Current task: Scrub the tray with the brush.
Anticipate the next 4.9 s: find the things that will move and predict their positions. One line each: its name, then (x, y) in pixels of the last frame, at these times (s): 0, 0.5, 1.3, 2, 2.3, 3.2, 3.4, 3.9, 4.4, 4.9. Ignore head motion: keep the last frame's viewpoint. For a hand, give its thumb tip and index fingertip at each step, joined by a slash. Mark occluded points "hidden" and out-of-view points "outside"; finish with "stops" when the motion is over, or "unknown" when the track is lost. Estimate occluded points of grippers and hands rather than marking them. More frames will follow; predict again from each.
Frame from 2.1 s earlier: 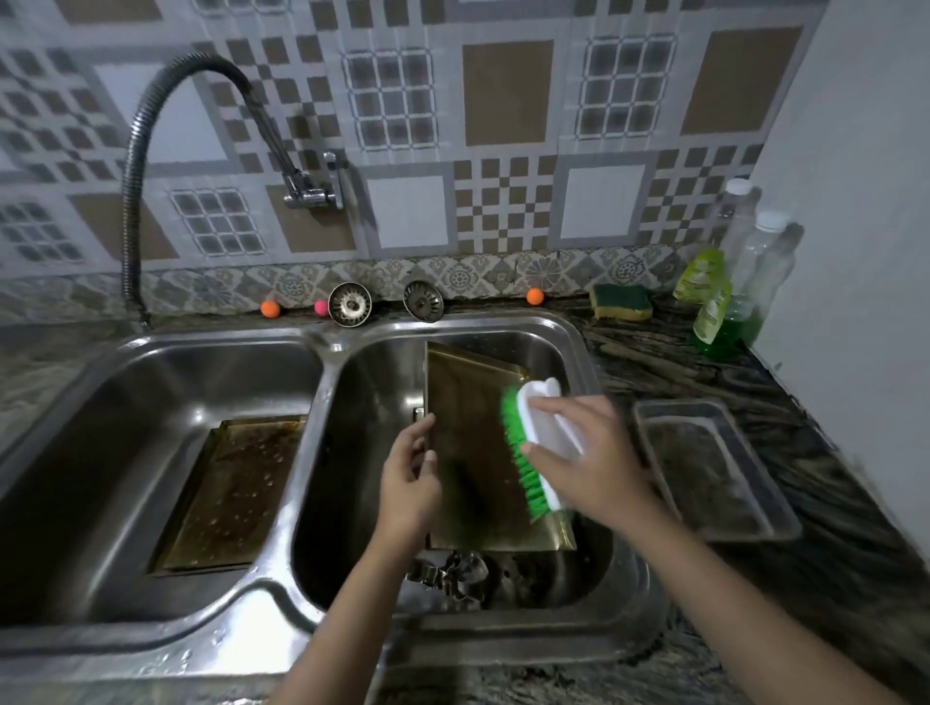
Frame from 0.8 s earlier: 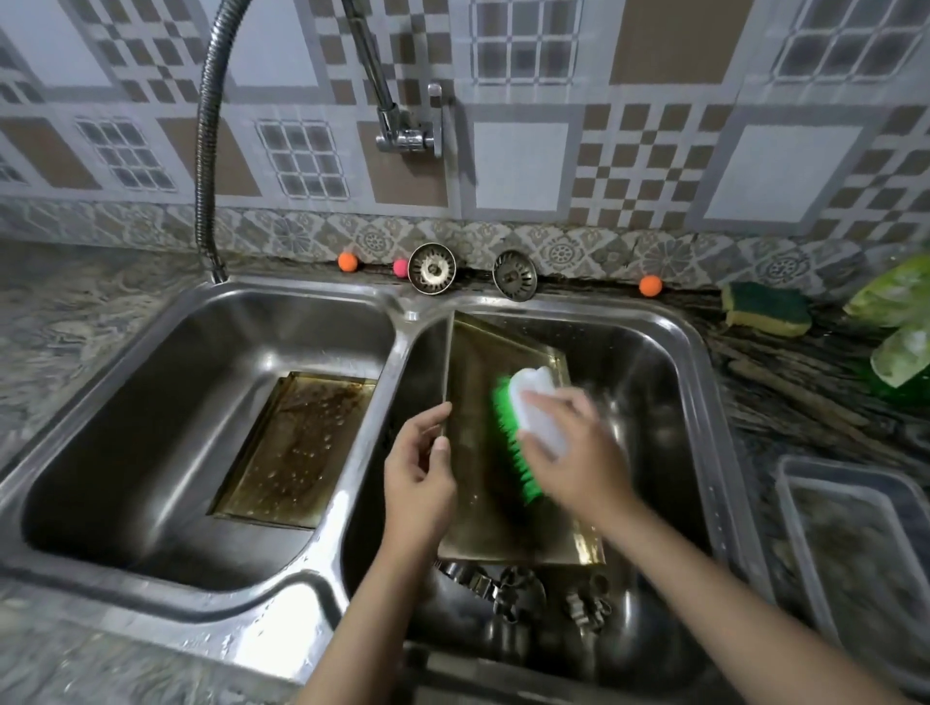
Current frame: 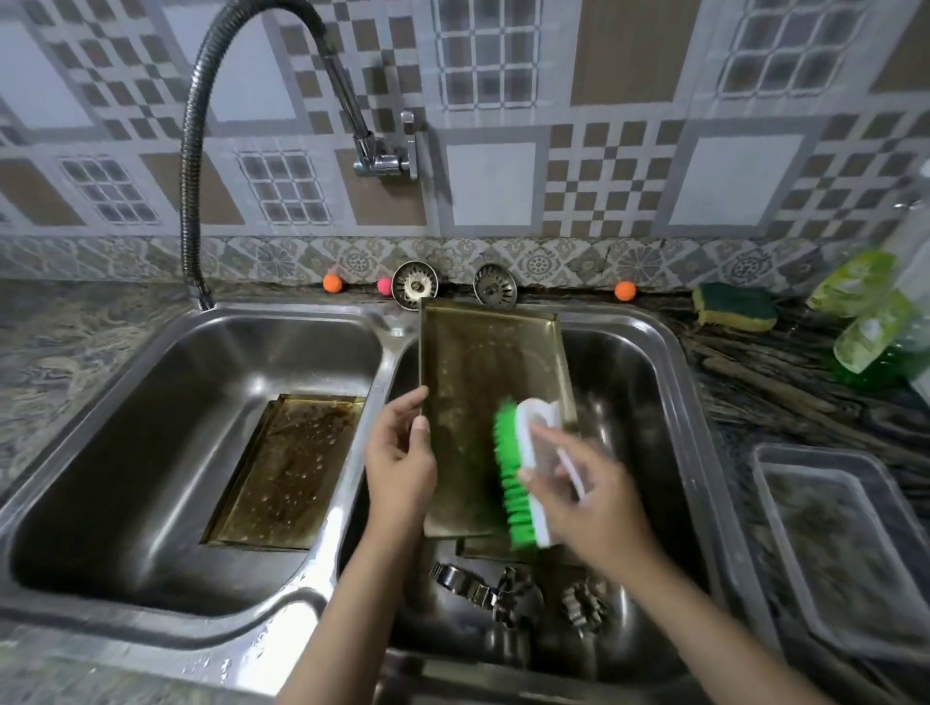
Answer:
white scrub brush with green bristles: (529, 472) (643, 432) (605, 434) (528, 460) (547, 384) (496, 417) (544, 463) (556, 415) (614, 389) (512, 409)
tarnished golden metal tray: (491, 419) (520, 425) (551, 446) (521, 426) (519, 421) (521, 433) (466, 420) (507, 460) (498, 467) (401, 470)
left hand: (420, 419)/(431, 391) (423, 423)/(432, 393) (565, 446)/(554, 409) (484, 438)/(485, 384) (501, 432)/(498, 381) (472, 447)/(471, 394) (432, 439)/(417, 388) (513, 497)/(469, 407) (454, 467)/(436, 418) (324, 473)/(341, 436)
right hand: (520, 468)/(525, 424) (606, 436)/(613, 390) (560, 436)/(563, 420) (509, 480)/(519, 408) (530, 385)/(549, 320) (488, 425)/(496, 355) (513, 468)/(534, 402) (488, 413)/(508, 364) (549, 410)/(566, 353) (465, 396)/(486, 353)

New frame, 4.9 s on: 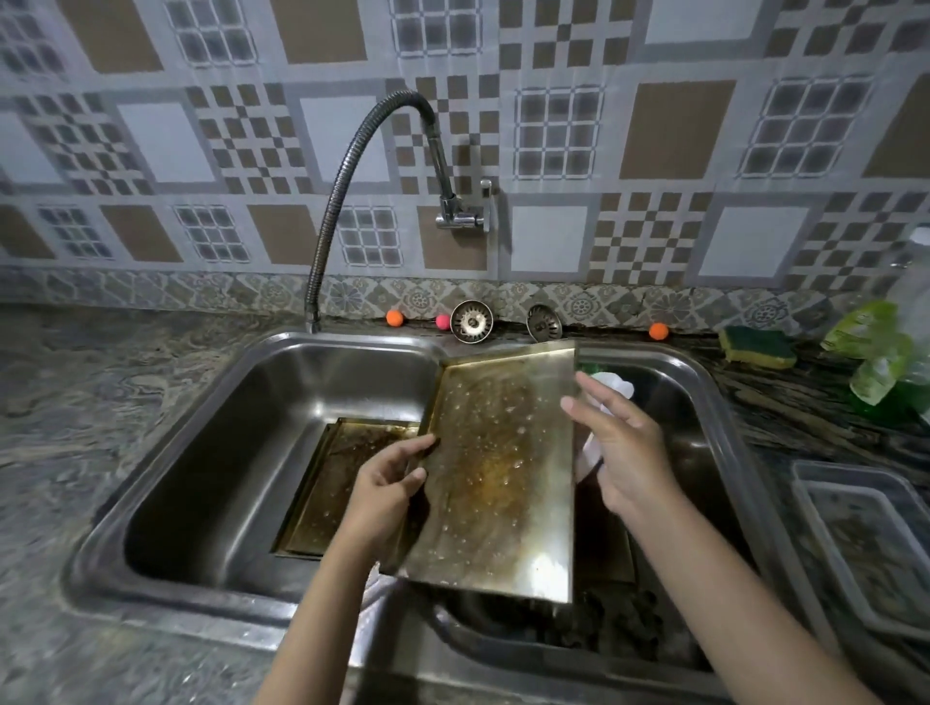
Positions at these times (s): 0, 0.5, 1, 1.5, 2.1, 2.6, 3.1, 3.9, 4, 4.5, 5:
white scrub brush with green bristles: (599, 414) (578, 496) (580, 515) (671, 493) (884, 531) (869, 482) (619, 381) (611, 377) (577, 416) (605, 460) (736, 417)
tarnished golden metal tray: (494, 470) (354, 451) (365, 466) stops
tarnished golden metal tray: (599, 535) (599, 535) (599, 535) (565, 486) (603, 472) (648, 440) (665, 450) (660, 425) (643, 404) (643, 399) (654, 409)
left hand: (420, 474)/(434, 442) (299, 462)/(308, 441) (353, 437)/(355, 421) (532, 502)/(531, 486) (545, 465)/(552, 445) (560, 431)/(576, 404) (561, 445)/(576, 417) (561, 429)/(568, 399) (537, 419)/(542, 386) (521, 413)/(524, 380) (516, 418)/(518, 384)
right hand: (559, 403)/(573, 369) (567, 465)/(587, 449) (570, 490)/(590, 471) (644, 486)/(670, 462) (862, 547)/(844, 490) (857, 492)/(857, 435) (610, 392)/(613, 350) (601, 389)/(609, 347) (571, 437)/(568, 386) (601, 463)/(598, 413) (706, 419)/(734, 370)

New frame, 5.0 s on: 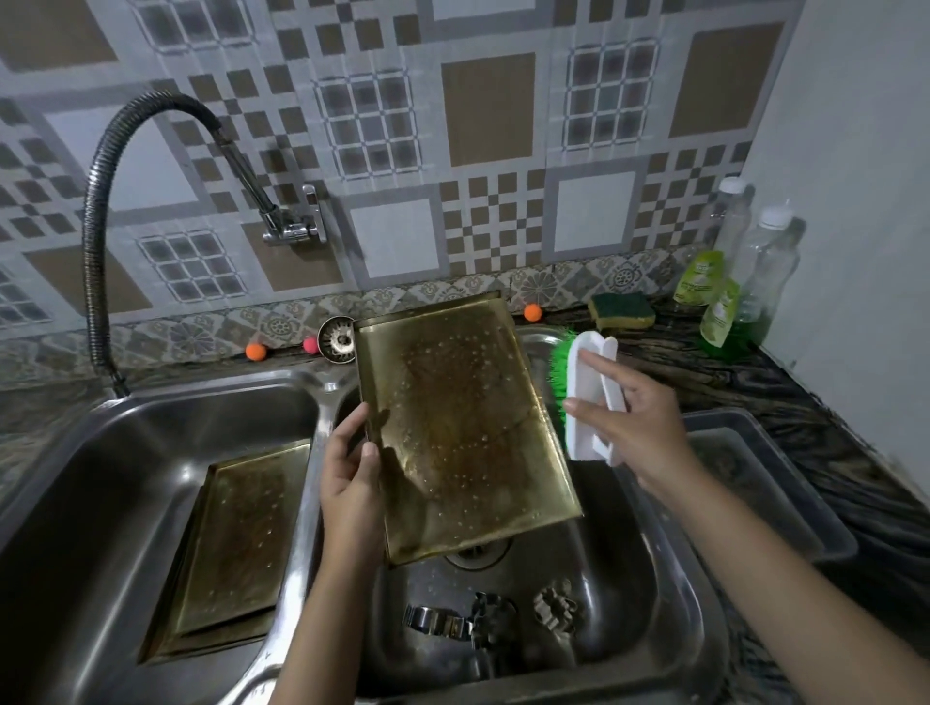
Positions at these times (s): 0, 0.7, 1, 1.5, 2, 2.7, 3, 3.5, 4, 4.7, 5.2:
white scrub brush with green bristles: (586, 395) (555, 431) (532, 451) (472, 486) (511, 439) (458, 470) (473, 443) (506, 461) (542, 463) (346, 461) (331, 547)
tarnished golden metal tray: (459, 426) (493, 476) (494, 486) (463, 461) (479, 490) (456, 482) (458, 481) (461, 489) (484, 505) (273, 544) (250, 499)
left hand: (375, 445)/(370, 407) (507, 446)/(507, 407) (499, 450)/(506, 417) (423, 463)/(421, 419) (436, 474)/(438, 445) (400, 474)/(400, 447) (410, 470)/(404, 444) (411, 468)/(416, 441) (462, 488)/(470, 469) (195, 570)/(211, 538) (176, 526)/(182, 504)
right hand: (559, 404)/(577, 348) (516, 456)/(522, 419) (504, 459)/(508, 430) (456, 514)/(469, 436) (495, 448)/(509, 387) (446, 502)/(448, 423) (451, 459)/(475, 388) (475, 472)/(496, 413) (496, 492)/(505, 441) (303, 475)/(316, 451) (328, 505)/(329, 500)

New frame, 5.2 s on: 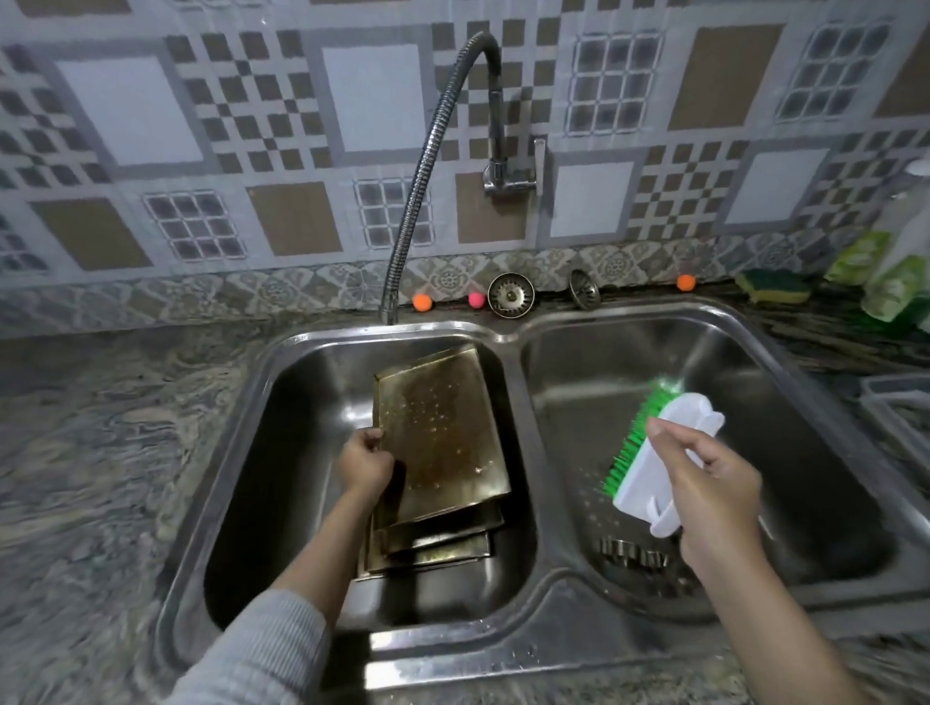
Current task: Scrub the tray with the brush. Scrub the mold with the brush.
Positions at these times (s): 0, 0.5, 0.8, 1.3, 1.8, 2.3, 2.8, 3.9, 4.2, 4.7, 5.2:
white scrub brush with green bristles: (661, 458) (720, 465) (781, 466) (920, 468) outside outside (769, 452) (749, 473) (747, 430) (761, 468) (756, 468)
tarnished golden metal tray: (439, 438) (449, 458) stops
steel cookie cutter mold: (634, 552) (634, 552) (634, 552) (637, 512) (719, 441) (741, 450) (727, 471) (712, 481) (743, 485) (715, 461) (731, 465)
left hand: (384, 456)/(384, 436) (445, 437)/(443, 419) (649, 522)/(632, 494) (661, 528)/(626, 500) (746, 447)/(716, 418) (743, 446)/(739, 414) (732, 455)/(727, 428) (709, 462)/(709, 440) (743, 469)/(732, 446) (724, 446)/(700, 437) (708, 450)/(712, 434)
right hand: (652, 422)/(652, 418) (701, 439)/(710, 428) (752, 444)/(768, 431) (884, 451)/(900, 438) outside outside (754, 441)/(752, 408) (724, 451)/(729, 424) (734, 408)/(736, 390) (739, 443)/(746, 418) (735, 448)/(739, 424)

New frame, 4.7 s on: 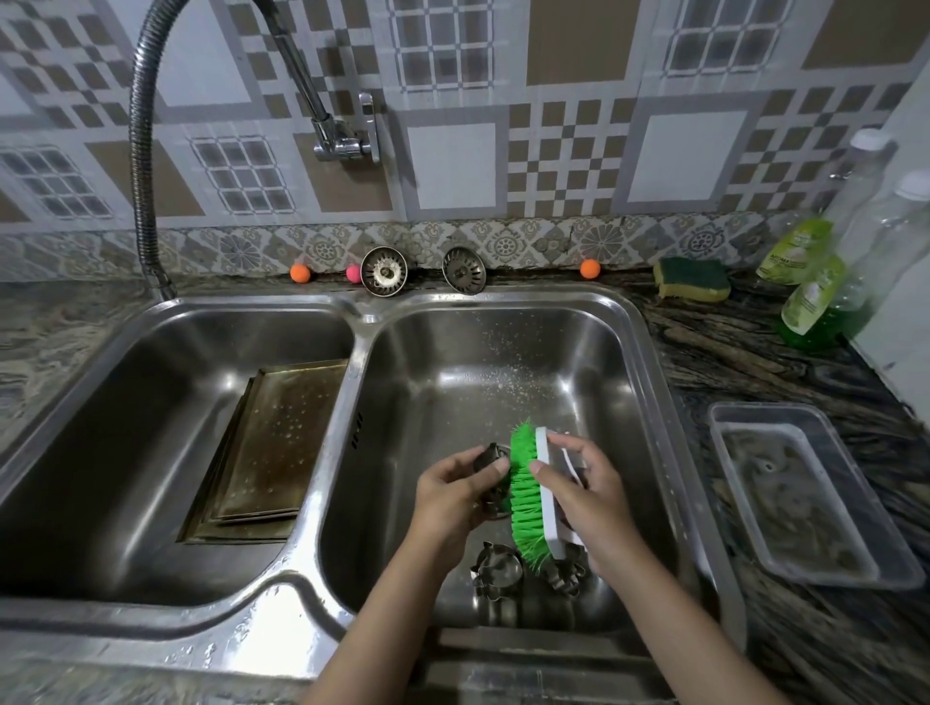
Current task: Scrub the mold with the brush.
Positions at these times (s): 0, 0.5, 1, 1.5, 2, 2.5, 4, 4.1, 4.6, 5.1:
white scrub brush with green bristles: (541, 494) (544, 492) (527, 495) (544, 458) (534, 453) (536, 496) (600, 507) (602, 505) (602, 507) (595, 509)
steel cookie cutter mold: (494, 480) (505, 487) (488, 486) (502, 480) (471, 489) (181, 542) (202, 555) stops
small steel cookie cutter mold: (497, 568) (497, 568) (497, 568) (497, 568) (497, 568) (497, 568) (508, 559) (506, 559) (499, 545) (493, 541)
left hand: (508, 465)/(500, 450) (494, 466)/(505, 449) (493, 477)/(490, 445) (506, 480)/(503, 449) (475, 485)/(477, 450) (192, 523)/(187, 510) (510, 563)/(510, 545) (504, 559)/(505, 549) (498, 545)/(479, 552) (505, 558)/(497, 556)
right hand: (527, 463)/(541, 435) (527, 467)/(542, 441) (517, 471)/(529, 441) (534, 429)/(541, 411) (525, 418)/(537, 402) (518, 469)/(524, 447) (590, 474)/(600, 449) (591, 471)/(602, 447) (591, 472)/(603, 452) (581, 476)/(593, 456)

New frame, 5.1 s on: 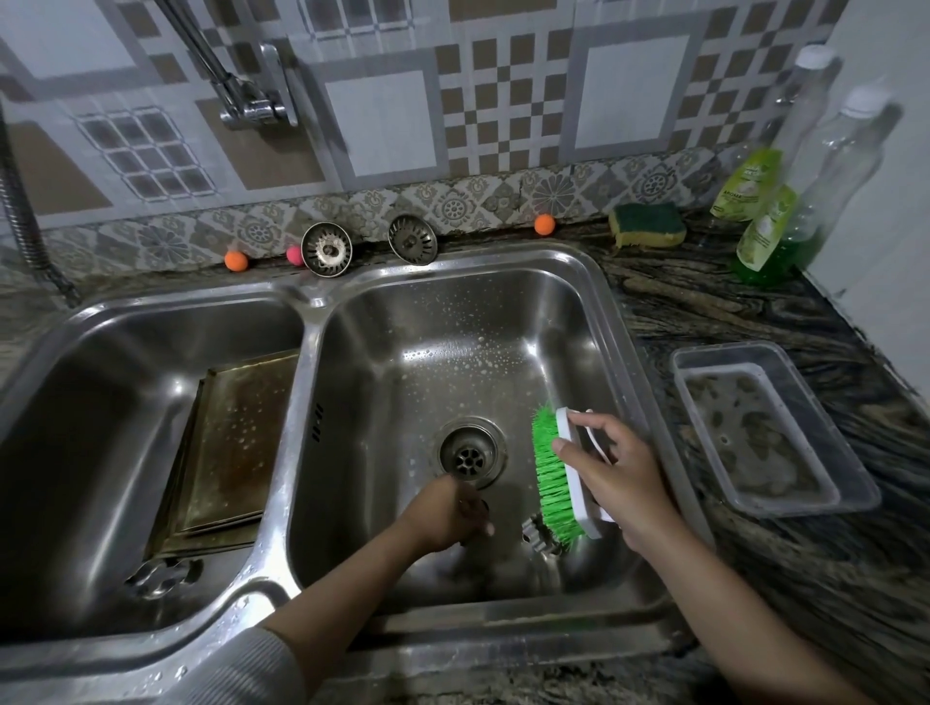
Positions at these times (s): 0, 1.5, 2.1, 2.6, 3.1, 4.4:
white scrub brush with green bristles: (567, 472) (740, 425) (714, 387) (525, 418) (540, 418) (525, 434)
small steel cookie cutter mold: (472, 515) (512, 464) (516, 453) (493, 458) (498, 455) (487, 461)
left hand: (486, 530)/(478, 529) (516, 460)/(515, 432) (515, 441)/(521, 421) (496, 457)/(501, 424) (502, 459)/(505, 430) (490, 450)/(496, 431)
right hand: (550, 441)/(560, 420) (709, 414)/(712, 380) (689, 380)/(696, 332) (509, 398)/(518, 368) (526, 392)/(536, 369) (517, 401)/(529, 377)

